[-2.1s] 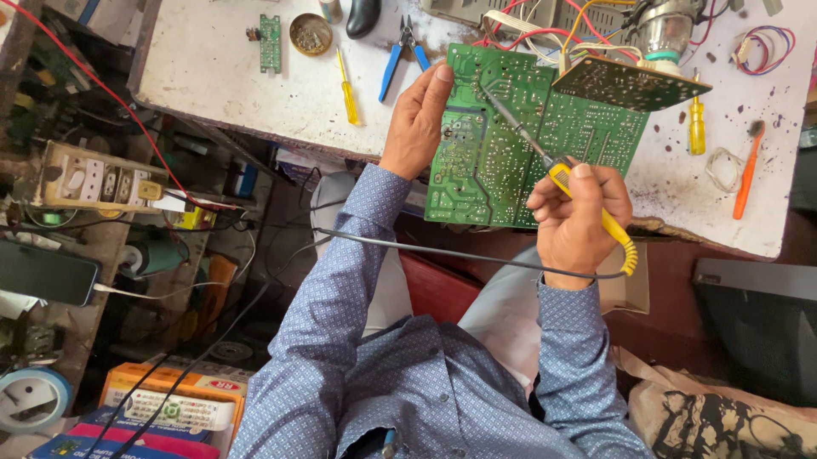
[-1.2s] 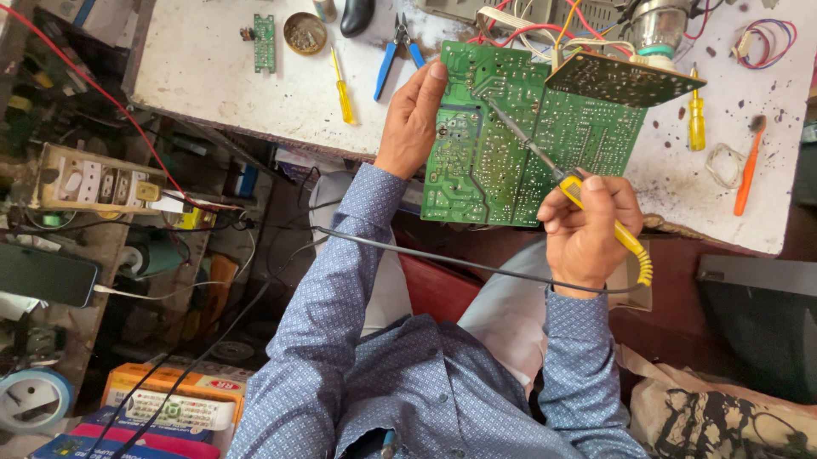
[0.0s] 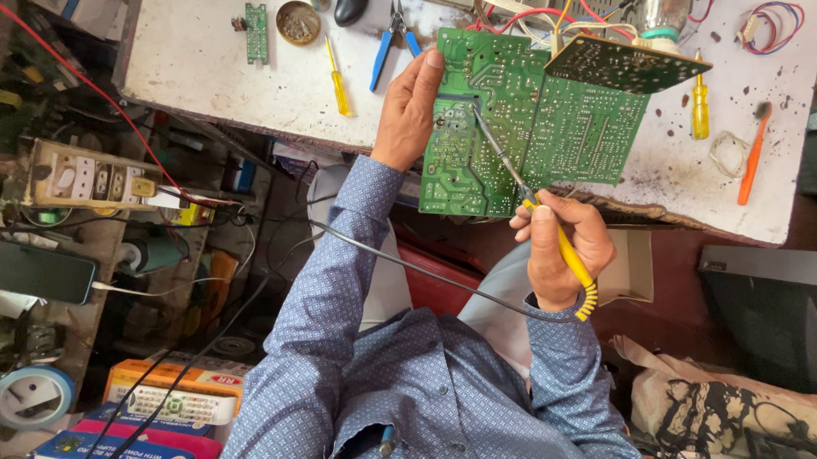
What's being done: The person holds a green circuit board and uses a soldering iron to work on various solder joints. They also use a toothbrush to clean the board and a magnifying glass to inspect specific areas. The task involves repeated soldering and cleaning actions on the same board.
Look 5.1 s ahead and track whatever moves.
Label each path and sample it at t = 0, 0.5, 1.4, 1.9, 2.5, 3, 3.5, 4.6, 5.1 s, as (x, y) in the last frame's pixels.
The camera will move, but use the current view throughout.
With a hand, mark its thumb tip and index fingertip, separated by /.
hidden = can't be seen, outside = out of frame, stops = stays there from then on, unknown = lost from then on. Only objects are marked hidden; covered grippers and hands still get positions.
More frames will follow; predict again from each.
yellow soldering iron: (541, 214) (542, 215) (566, 173) (583, 151) (608, 108) (607, 114) (556, 191) (561, 178) (596, 195)
right hand: (545, 210)/(545, 197) (550, 207)/(547, 196) (588, 161)/(576, 165) (606, 140)/(593, 149) (627, 96)/(621, 97) (622, 100)/(614, 102) (559, 178)/(558, 169) (581, 165)/(569, 165) (617, 183)/(602, 184)

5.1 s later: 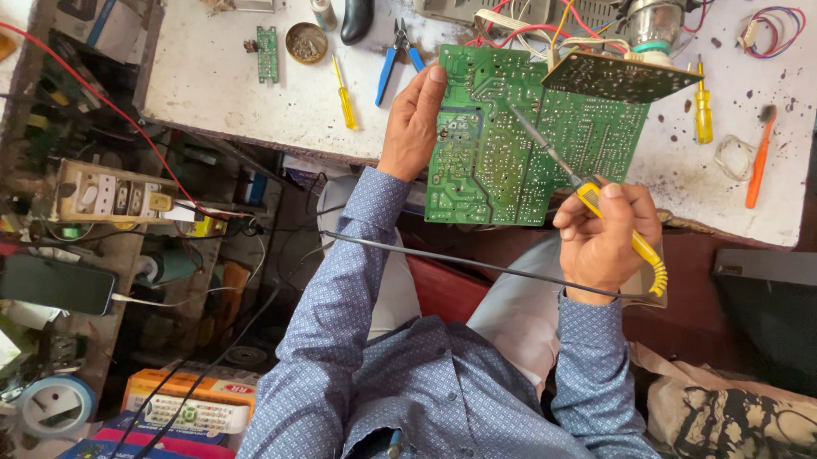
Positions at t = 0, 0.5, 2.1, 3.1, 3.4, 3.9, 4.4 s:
yellow soldering iron: (594, 199) (570, 171) hidden hidden (162, 40) stops
large green circuit board: (526, 136) (527, 140) (515, 132) (515, 132) (503, 136) (510, 137) (499, 131)
orange toothbrush: (760, 158) (760, 158) hidden (776, 164) (752, 149) (506, 148) (493, 72)
left hand: (437, 76)/(455, 64) (437, 77)/(456, 67) (292, 273)/(285, 257) (370, 198)/(363, 170) (395, 130)/(371, 90) (416, 92)/(422, 64) (416, 89)/(420, 61)
right hand: (615, 187)/(600, 189) (590, 158)/(576, 163) unknown

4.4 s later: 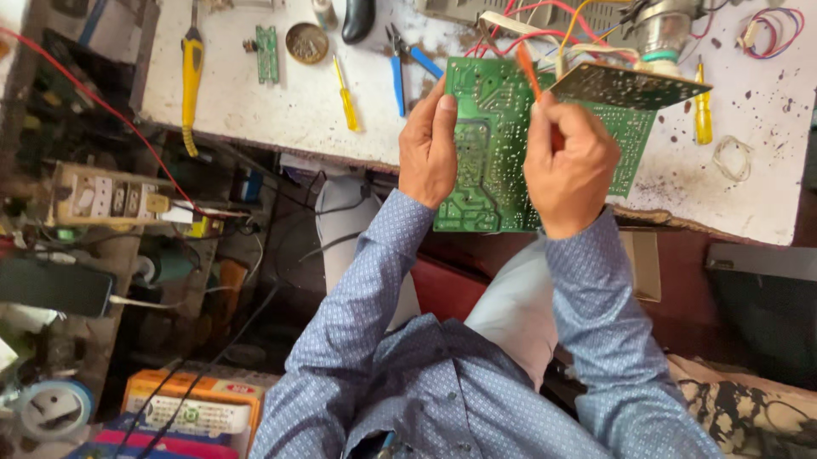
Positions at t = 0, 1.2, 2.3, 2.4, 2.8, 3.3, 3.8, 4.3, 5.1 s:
orange toothbrush: (537, 92) (504, 138) (515, 152) (520, 112) (524, 156) (530, 110) (488, 163) (520, 119) (561, 106)
right hand: (509, 112)/(513, 126) (508, 134)/(518, 163) (516, 152)/(521, 162) (517, 135)/(523, 140) (523, 159)/(528, 167) (518, 139)/(520, 143) (496, 143)/(502, 151) (525, 137)/(532, 150) (530, 127)/(537, 146)

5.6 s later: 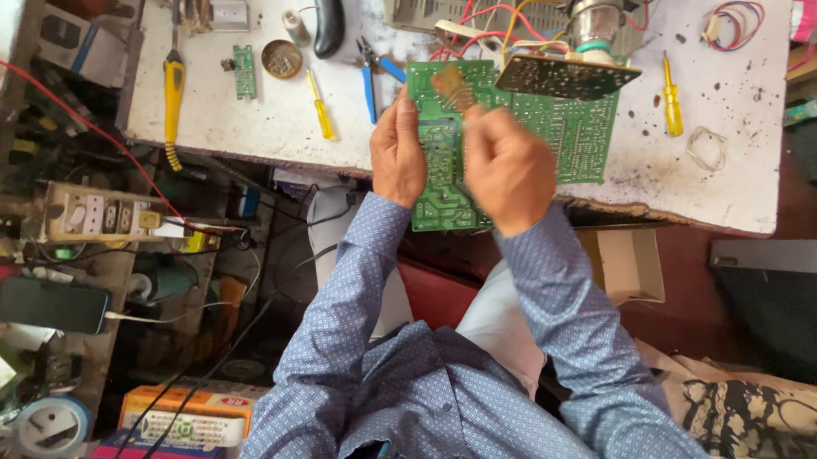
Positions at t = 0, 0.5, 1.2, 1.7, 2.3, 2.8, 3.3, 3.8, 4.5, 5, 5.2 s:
yellow soldering iron: (174, 78) (174, 78) (174, 78) (174, 78) (174, 78) (174, 78) (174, 78) (174, 78) (189, 114) (384, 277) (596, 272)
large green circuit board: (504, 142) (504, 141) (505, 140) (506, 144) (506, 139) (509, 145) (530, 147) (504, 145) stops
orange toothbrush: (470, 111) (453, 144) (475, 117) (473, 120) (517, 181) (753, 174) (759, 140) (743, 147) stops
left hand: (406, 104)/(416, 81) (406, 102)/(415, 79) (407, 101)/(418, 80) (404, 101)/(416, 78) (403, 93)/(421, 80) (409, 90)/(423, 77) (410, 124)/(400, 93) (239, 205)/(203, 187) (202, 169)/(184, 161) (427, 358)/(402, 347) (483, 374)/(476, 346)
right hand: (461, 122)/(471, 142) (459, 154)/(467, 159) (472, 142)/(478, 144) (469, 139)/(474, 146) (531, 188)/(531, 190) (744, 192)/(745, 172) (741, 171)/(747, 155) (657, 211)/(648, 203) (515, 239)/(514, 233) (364, 322)/(368, 294) (483, 306)/(496, 265)

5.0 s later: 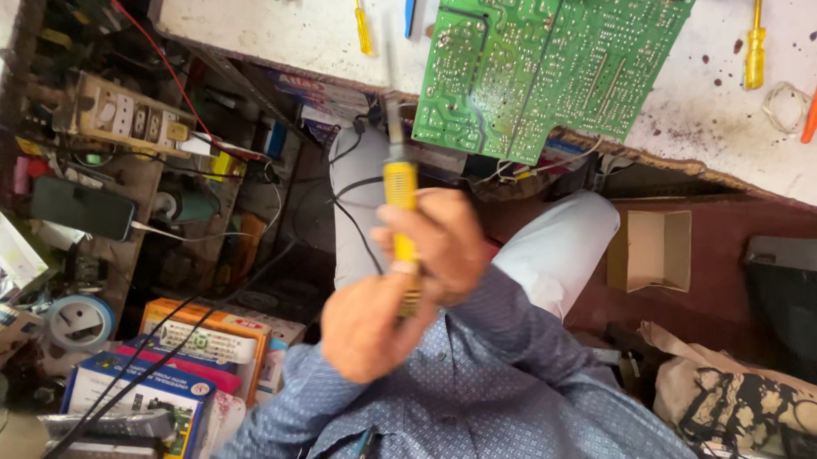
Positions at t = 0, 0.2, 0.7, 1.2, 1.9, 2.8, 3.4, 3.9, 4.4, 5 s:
yellow soldering iron: (401, 191) (635, 215) outside (706, 256) (767, 325) (694, 370) (718, 313) (549, 151) outside (439, 116)
black magnifying glass: outside outside outside outside outside outside outside outside (210, 175) (282, 146)
left hand: (433, 286)/(409, 269) (488, 317)/(486, 287) (301, 342)/(309, 334) (399, 310)/(418, 298) (479, 290)/(484, 275) (396, 158)/(385, 178) unknown
right hand: (374, 236)/(381, 199) (501, 239)/(524, 195) outside (723, 264)/(714, 248) (789, 329)/(775, 329) (726, 368)/(702, 340) (757, 334)/(727, 303) (560, 161)/(560, 133) outside (466, 112)/(450, 102)

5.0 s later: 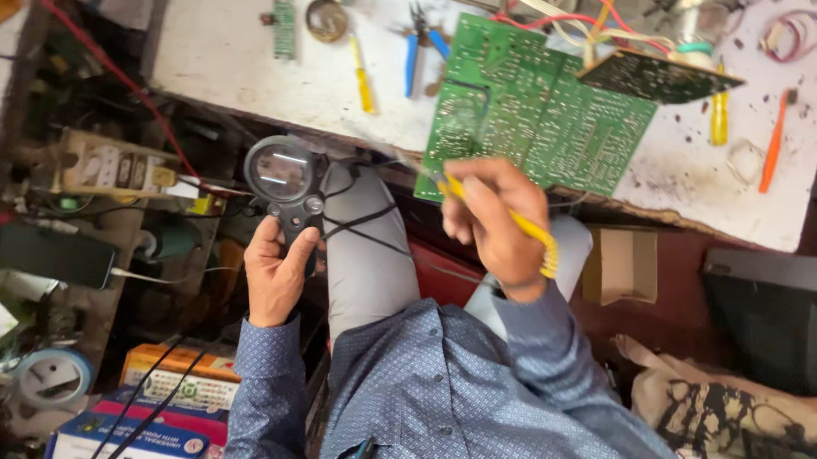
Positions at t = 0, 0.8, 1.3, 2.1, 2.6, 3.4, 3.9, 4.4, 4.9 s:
yellow soldering iron: (460, 191) (742, 318) (655, 242) (628, 218) (627, 219) (631, 220) (622, 216) (620, 216) (626, 224)
black magnifying glass: (294, 207) (586, 187) stops
left hand: (313, 229)/(309, 226) (574, 215)/(541, 197) (578, 209)/(547, 191) (575, 215)/(549, 188) (574, 215)/(546, 193) stops
right hand: (484, 187)/(467, 176) (768, 325)/(745, 318) (678, 242)/(663, 234) (652, 214)/(639, 212) (650, 216)/(636, 212) (655, 217)/(639, 213) (646, 212)/(629, 208) (643, 212)/(628, 211) (649, 219)/(634, 218)

